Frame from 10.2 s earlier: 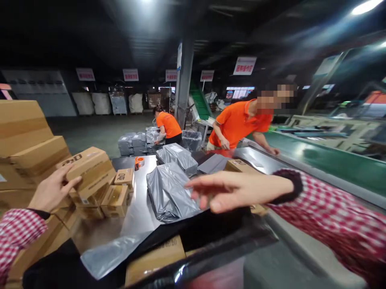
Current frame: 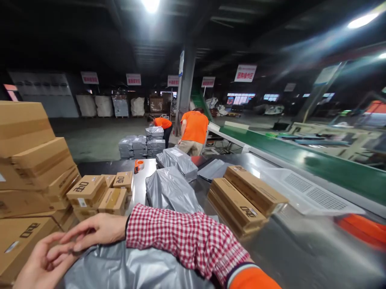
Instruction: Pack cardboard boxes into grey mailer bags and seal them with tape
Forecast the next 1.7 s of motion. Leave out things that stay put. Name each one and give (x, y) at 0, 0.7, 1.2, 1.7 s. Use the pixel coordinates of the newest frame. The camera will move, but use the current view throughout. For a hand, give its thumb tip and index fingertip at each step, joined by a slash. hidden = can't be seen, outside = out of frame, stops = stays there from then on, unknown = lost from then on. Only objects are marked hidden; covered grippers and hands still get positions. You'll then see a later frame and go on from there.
grey plastic mailer bag: (133, 269) (134, 267) (134, 268) (131, 279)
right hand: (70, 260)/(68, 250) (68, 252)/(77, 242) (69, 247)/(81, 240) (85, 227)/(89, 229)

